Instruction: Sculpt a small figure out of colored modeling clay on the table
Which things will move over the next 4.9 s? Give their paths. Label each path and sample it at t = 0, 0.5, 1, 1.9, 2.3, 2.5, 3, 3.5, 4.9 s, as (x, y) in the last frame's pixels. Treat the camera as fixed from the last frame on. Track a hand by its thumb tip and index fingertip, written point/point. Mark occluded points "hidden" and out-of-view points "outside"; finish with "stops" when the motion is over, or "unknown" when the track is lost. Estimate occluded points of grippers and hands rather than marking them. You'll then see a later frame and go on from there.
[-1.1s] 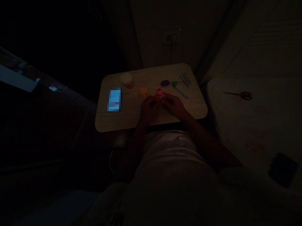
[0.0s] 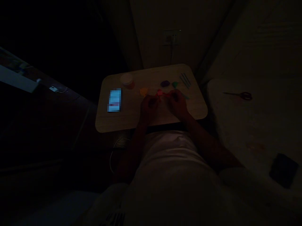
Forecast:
left hand: (158, 101)/(157, 100) (162, 102)/(161, 94) (162, 100)/(162, 91) (161, 99)/(161, 91) (161, 101)/(163, 94) (161, 101)/(163, 94) (160, 102)/(163, 94) (160, 102)/(162, 94) (157, 101)/(156, 96)

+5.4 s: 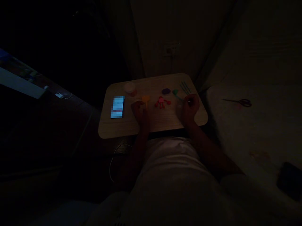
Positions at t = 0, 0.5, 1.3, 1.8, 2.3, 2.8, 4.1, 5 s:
thin blue sculpting stick: (184, 89) (184, 89) (184, 89) (183, 90) (182, 91) (183, 96) (193, 86) (191, 87)
left hand: (143, 108)/(142, 105) (141, 108)/(140, 106) (157, 111)/(157, 107) (157, 111)/(157, 107) (163, 112)/(163, 100) (166, 113)/(164, 101) (165, 112)/(162, 104) (165, 113)/(165, 104)
right hand: (187, 99)/(184, 97) (194, 97)/(193, 96) (181, 103)/(182, 103) (188, 97)/(190, 95) (189, 94)/(190, 96) (187, 95)/(190, 95) (196, 92)/(191, 91) (190, 92)/(189, 91)

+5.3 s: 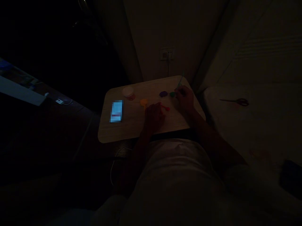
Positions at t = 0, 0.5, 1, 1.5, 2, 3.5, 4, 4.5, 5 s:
thin blue sculpting stick: (179, 85) (167, 88) (164, 90) (161, 92) (160, 93) (159, 94) (162, 93) (160, 94) (158, 95)
right hand: (175, 90)/(176, 92) (164, 94)/(164, 96) (161, 97)/(160, 98) (160, 100)/(160, 100) (160, 101)/(159, 101) (159, 101)/(157, 102) (160, 99)/(159, 100) unknown

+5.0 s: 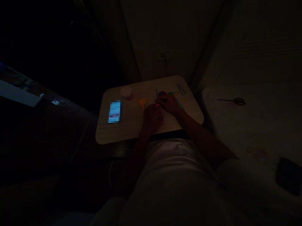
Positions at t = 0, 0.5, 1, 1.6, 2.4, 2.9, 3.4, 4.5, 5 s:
thin blue sculpting stick: (157, 95) (164, 89) (164, 88) (164, 88) (161, 93) (162, 91) stops
left hand: (162, 116)/(162, 108) (162, 116)/(162, 107) (161, 116)/(162, 107) (160, 113)/(162, 108) (158, 111)/(159, 105) (158, 110)/(159, 105) unknown
right hand: (157, 102)/(156, 103) (161, 96)/(160, 97) (161, 95)/(164, 97) (161, 96)/(164, 98) (160, 100)/(162, 100) unknown

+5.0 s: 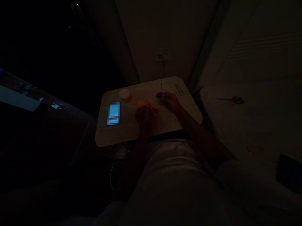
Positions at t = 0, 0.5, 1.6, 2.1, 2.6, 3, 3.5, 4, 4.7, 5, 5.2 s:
green clay lump: hidden hidden hidden hidden hidden hidden (169, 95) (169, 95) (168, 96) (165, 105) (161, 113)
thin blue sculpting stick: (162, 92) hidden (162, 91) (162, 92) (161, 92) (166, 88) (176, 89) (173, 94) stops
left hand: (152, 111)/(152, 107) (150, 109)/(147, 105) (152, 112)/(152, 108) (153, 113)/(153, 109) (143, 111)/(140, 109) (146, 110)/(144, 110) (161, 120)/(165, 115) (163, 123)/(167, 120) (162, 122)/(166, 120) (158, 117)/(161, 115) (161, 117)/(159, 112)

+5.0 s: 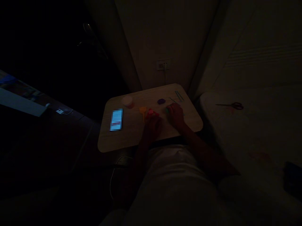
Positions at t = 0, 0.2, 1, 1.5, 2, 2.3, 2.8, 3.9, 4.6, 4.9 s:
green clay lump: (167, 110) (162, 119) (158, 119) (160, 120) (160, 123) (158, 121) (159, 117) stops
left hand: (160, 122)/(162, 121) (162, 122)/(160, 118) (158, 120)/(160, 118) (156, 117)/(159, 119) (159, 119)/(156, 127) (158, 118)/(158, 125) (160, 120)/(161, 122) (160, 119)/(157, 128) stops
right hand: (167, 106)/(167, 112) (162, 114)/(166, 121) (158, 121)/(159, 124) (158, 125)/(161, 126) (158, 126)/(162, 128) (159, 121)/(164, 126) stops

